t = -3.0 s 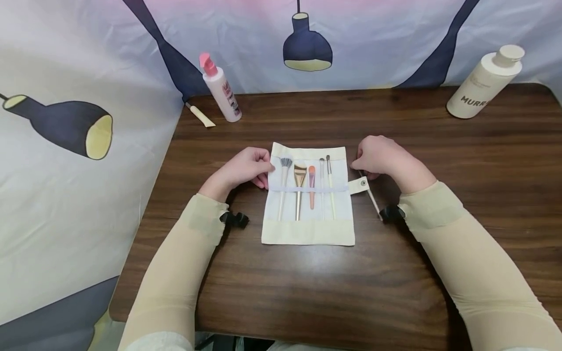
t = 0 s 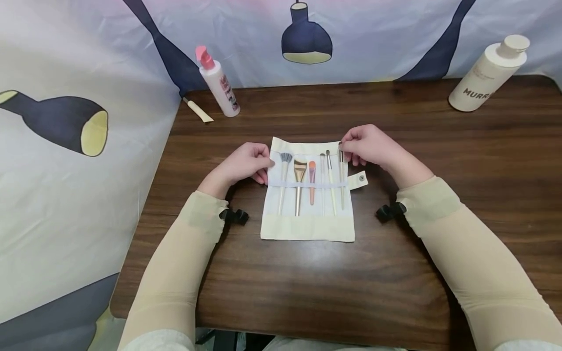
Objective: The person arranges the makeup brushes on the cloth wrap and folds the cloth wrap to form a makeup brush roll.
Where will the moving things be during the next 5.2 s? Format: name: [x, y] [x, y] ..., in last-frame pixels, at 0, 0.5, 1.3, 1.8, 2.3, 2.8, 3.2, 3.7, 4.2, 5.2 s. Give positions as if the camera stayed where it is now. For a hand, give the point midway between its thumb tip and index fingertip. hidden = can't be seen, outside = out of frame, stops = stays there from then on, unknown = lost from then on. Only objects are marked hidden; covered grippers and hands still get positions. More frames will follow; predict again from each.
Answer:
cream cloth brush wrap with brushes: [308, 191] [308, 191] [308, 191] [308, 192] [325, 196] [335, 188] [338, 188] [337, 188] [335, 179] [336, 177]
thin white makeup brush with dark tip: [342, 177] [341, 183] [341, 185] [341, 185] [346, 170] [333, 155] stops
left hand: [264, 165] [264, 164] [268, 159] [270, 147] [262, 166] [271, 205] [274, 224] [279, 216] [276, 194] [278, 178]
right hand: [334, 149] [335, 156] [348, 166] [353, 186] [352, 161] [336, 139] [354, 164] [377, 210] [380, 195] [383, 179]

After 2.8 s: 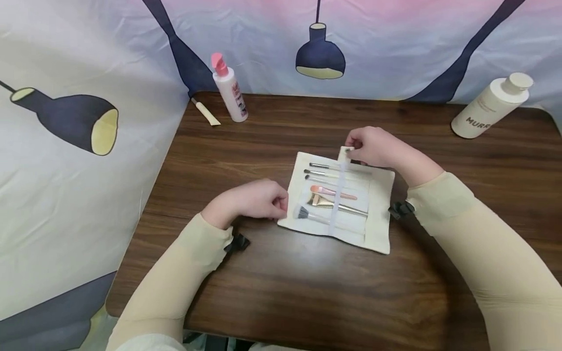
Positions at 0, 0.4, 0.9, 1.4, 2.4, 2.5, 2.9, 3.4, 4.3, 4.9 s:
cream cloth brush wrap with brushes: [338, 201] [342, 202] [341, 201] [340, 193] [340, 190] [341, 190] [339, 191] [339, 191] [343, 181] [341, 180]
left hand: [276, 215] [279, 234] [283, 226] [282, 204] [283, 188] [298, 189] [322, 221] [318, 215] [300, 173] [297, 165]
right hand: [343, 154] [360, 181] [378, 226] [383, 212] [387, 197] [387, 197] [363, 196] [361, 206] [374, 181] [373, 175]

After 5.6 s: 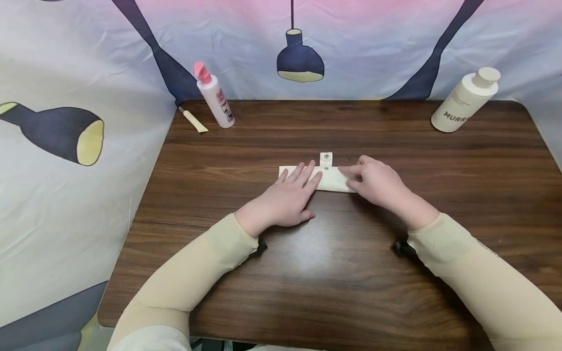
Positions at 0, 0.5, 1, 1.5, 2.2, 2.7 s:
right hand: [337, 175] [336, 177] [322, 150] [319, 167] stops

